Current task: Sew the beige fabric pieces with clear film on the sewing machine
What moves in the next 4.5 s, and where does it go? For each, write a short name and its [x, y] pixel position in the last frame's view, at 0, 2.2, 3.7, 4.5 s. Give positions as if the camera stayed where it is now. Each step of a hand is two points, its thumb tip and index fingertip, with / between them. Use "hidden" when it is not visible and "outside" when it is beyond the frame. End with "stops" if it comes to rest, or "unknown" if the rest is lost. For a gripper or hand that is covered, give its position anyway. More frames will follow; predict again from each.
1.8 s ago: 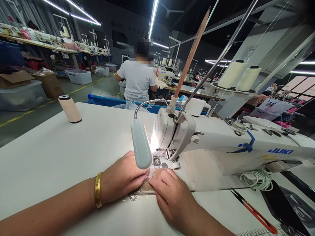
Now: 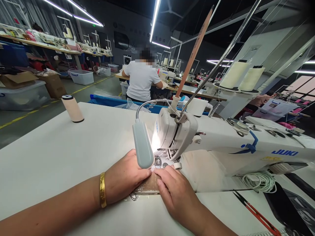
sheer beige fabric piece: hidden [160, 198] [148, 195] [151, 188]
left hand: [153, 170]/[150, 181] [147, 207]/[143, 218] [147, 179]/[136, 186] [153, 170]/[140, 183]
right hand: [163, 179]/[153, 174] outside [154, 182]/[148, 176] [153, 180]/[155, 184]

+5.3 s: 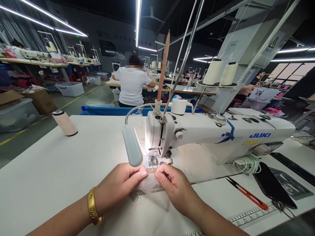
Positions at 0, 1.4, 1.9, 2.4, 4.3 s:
sheer beige fabric piece: [150, 184] [139, 212] [145, 184] [148, 181] [149, 176]
left hand: [148, 170]/[135, 185] [139, 192]/[124, 205] [153, 172]/[140, 170] [147, 169]/[143, 176] unknown
right hand: [156, 172]/[161, 183] [145, 215]/[152, 224] [160, 181]/[157, 185] [163, 182]/[152, 185] [160, 177]/[150, 175]

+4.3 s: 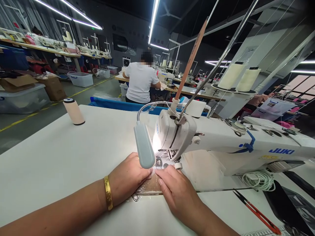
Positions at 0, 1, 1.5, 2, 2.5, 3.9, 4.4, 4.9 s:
sheer beige fabric piece: [153, 176] [152, 175] [153, 173] [153, 171] [155, 163] hidden hidden hidden
sheer beige fabric piece: hidden hidden hidden hidden hidden [196, 162] [169, 196] [154, 196]
right hand: [163, 179]/[154, 175] [166, 183]/[152, 178] [164, 184]/[152, 179] [165, 182]/[154, 179] [168, 171]/[160, 164] [202, 170]/[200, 172] [185, 210]/[179, 191] [174, 210]/[166, 201]

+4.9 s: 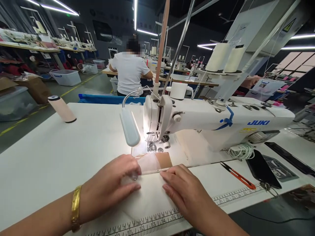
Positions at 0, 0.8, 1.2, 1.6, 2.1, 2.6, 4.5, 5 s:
sheer beige fabric piece: [148, 176] [147, 171] [150, 177] [138, 207] [135, 208] [136, 202] hidden hidden
left hand: [136, 178]/[137, 178] [134, 162]/[135, 167] [131, 168]/[140, 177] [124, 196]/[132, 193] [120, 203]/[129, 193] [129, 188]/[127, 191] unknown
right hand: [166, 184]/[158, 177] [163, 166]/[158, 171] [166, 187]/[153, 195] [155, 207]/[147, 197] [148, 190]/[140, 187] [145, 192]/[135, 183] unknown

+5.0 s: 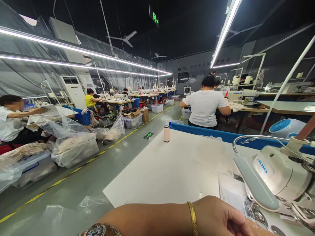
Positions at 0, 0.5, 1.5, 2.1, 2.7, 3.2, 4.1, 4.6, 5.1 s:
sheer beige fabric piece: hidden outside outside outside outside outside outside [243, 233] [253, 228]

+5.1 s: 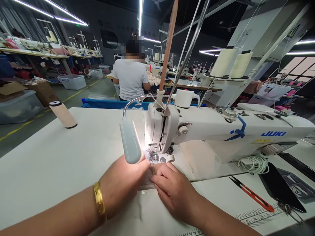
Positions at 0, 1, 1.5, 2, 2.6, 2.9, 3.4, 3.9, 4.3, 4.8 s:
sheer beige fabric piece: [147, 180] [147, 175] [147, 174] [148, 173] [148, 172] [148, 171] [147, 171] [148, 169] stops
left hand: [148, 168]/[139, 176] [145, 170]/[149, 161] [145, 170]/[148, 163] unknown
right hand: [160, 182]/[152, 187] [159, 179]/[150, 178] [159, 181]/[149, 175] [157, 180]/[148, 173] [158, 181]/[147, 179] [158, 181]/[148, 182] [157, 180]/[148, 174] [157, 178]/[148, 175] [159, 174]/[150, 173] [159, 176]/[150, 175]

